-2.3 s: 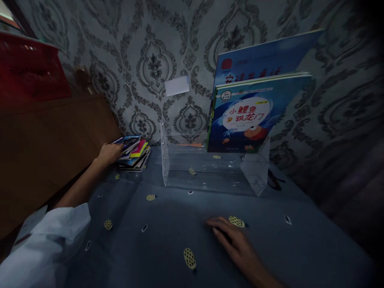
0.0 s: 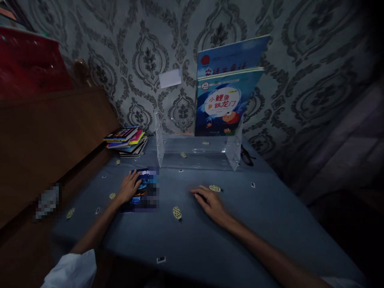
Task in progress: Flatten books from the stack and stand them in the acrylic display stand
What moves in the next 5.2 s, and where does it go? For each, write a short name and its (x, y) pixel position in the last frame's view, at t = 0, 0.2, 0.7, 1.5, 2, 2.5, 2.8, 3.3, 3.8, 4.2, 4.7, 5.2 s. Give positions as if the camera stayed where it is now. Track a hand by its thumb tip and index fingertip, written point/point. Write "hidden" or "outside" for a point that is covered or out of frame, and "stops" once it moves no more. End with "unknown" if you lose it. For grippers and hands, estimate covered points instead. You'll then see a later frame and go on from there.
dark blue magazine with white Chinese title: (142, 189) (146, 192) (168, 197) (194, 200) (195, 200) (194, 201) (195, 201) (195, 200) (194, 202) (194, 200) stops
left hand: (140, 180)/(140, 172) (144, 183)/(144, 174) (166, 188)/(164, 177) (183, 184)/(186, 177) (189, 184)/(193, 178) (202, 185)/(208, 179) (204, 184)/(210, 178) (203, 183)/(210, 178) (202, 183)/(208, 178) (201, 186)/(211, 183) (205, 198)/(215, 195) (206, 218)/(220, 214)
right hand: (195, 194)/(189, 194) (195, 194)/(189, 195) (197, 193)/(189, 192) (208, 188)/(202, 182) (211, 186)/(203, 181) (214, 185)/(204, 178) (215, 183)/(205, 173) (215, 182)/(206, 172) (214, 182)/(205, 172) (213, 182)/(204, 172) (212, 181)/(204, 172) (207, 184)/(203, 175)

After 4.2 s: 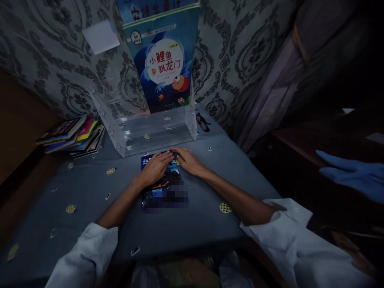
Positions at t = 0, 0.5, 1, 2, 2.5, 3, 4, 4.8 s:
left hand: (167, 164)/(175, 158) (171, 175)/(180, 169) (173, 194)/(184, 185) (169, 224)/(183, 201) (141, 231)/(154, 207) (143, 229)/(155, 209) (139, 208)/(151, 201) (157, 195)/(156, 179)
right hand: (178, 156)/(169, 150) (176, 156)/(168, 150) (172, 160)/(167, 153) (167, 182)/(159, 176) (165, 186)/(156, 182) (148, 206)/(135, 203) (144, 171)/(136, 170) (145, 169)/(137, 168)

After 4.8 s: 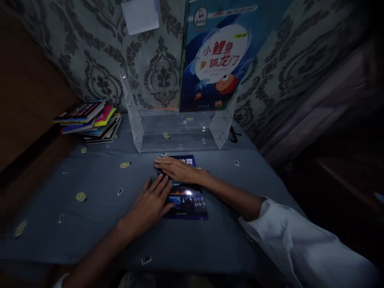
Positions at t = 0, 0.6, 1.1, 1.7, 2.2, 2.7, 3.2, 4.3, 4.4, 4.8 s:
dark blue magazine with white Chinese title: (182, 186) (180, 184) (169, 184) (170, 182) (172, 182) (170, 181) stops
left hand: (173, 202)/(172, 184) (171, 197)/(172, 181) (178, 186)/(174, 169) (192, 187)/(188, 174) (193, 186)/(189, 175) (195, 183)/(196, 171) (195, 184)/(202, 173) (191, 165)/(192, 156) (190, 164)/(191, 155) (187, 164)/(191, 156)
right hand: (161, 171)/(153, 168) (190, 165)/(182, 158) (204, 172)/(195, 169) (207, 172)/(197, 169) (209, 173)/(199, 170) (210, 170)/(200, 164) (209, 172)/(200, 169) (198, 165)/(190, 152) (197, 164)/(189, 151) (196, 168)/(188, 157)

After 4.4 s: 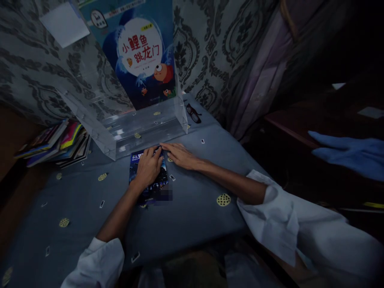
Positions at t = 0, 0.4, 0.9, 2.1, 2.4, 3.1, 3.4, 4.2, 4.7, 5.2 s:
left hand: (161, 157)/(162, 148) (160, 157)/(162, 148) (159, 158)/(164, 151) (161, 176)/(166, 167) (163, 185)/(167, 174) (166, 198)/(170, 187) (168, 192)/(171, 182) (166, 201)/(173, 189) (164, 208)/(170, 193) (140, 217)/(146, 201)
right hand: (168, 154)/(158, 144) (168, 158)/(159, 151) (170, 167)/(157, 162) (173, 180)/(161, 175) (175, 188)/(161, 183) (181, 202)/(164, 195) (180, 194)/(165, 189) (186, 203)/(168, 195) stops

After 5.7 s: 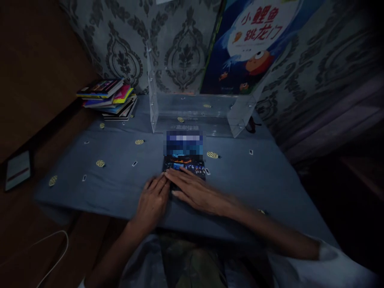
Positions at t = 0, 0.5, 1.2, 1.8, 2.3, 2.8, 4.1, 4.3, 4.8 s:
dark blue magazine with white Chinese title: (184, 154) (185, 156) (185, 156) (184, 156) (185, 156) (183, 156) (196, 163) stops
left hand: (164, 189)/(172, 180) (163, 188)/(173, 179) (165, 188)/(173, 179) (169, 184)/(174, 176) (174, 159)/(176, 150) (173, 140)/(169, 134) (179, 169)/(192, 165) stops
right hand: (172, 193)/(162, 175) (168, 159)/(161, 148) (184, 147)/(179, 137) (192, 169)/(194, 145) unknown

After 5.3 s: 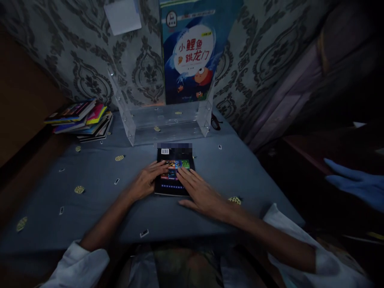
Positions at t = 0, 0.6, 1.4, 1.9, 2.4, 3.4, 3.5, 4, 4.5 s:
dark blue magazine with white Chinese title: (175, 169) (180, 160) (170, 136) (172, 123) (196, 69) (192, 91) stops
left hand: (161, 178)/(171, 170) (164, 162)/(169, 156) (157, 141)/(160, 137) (160, 131)/(161, 128) (175, 83)/(176, 76) (174, 96)/(173, 90) (174, 97)/(169, 90) (173, 98)/(170, 97) (173, 96)/(171, 97)
right hand: (178, 200)/(174, 172) (200, 170)/(192, 160) (190, 135)/(185, 124) (194, 120)/(188, 111) (222, 62)/(210, 64) (212, 90)/(210, 87) (212, 92)/(213, 84) (213, 93)/(212, 90) (214, 92)/(214, 89)

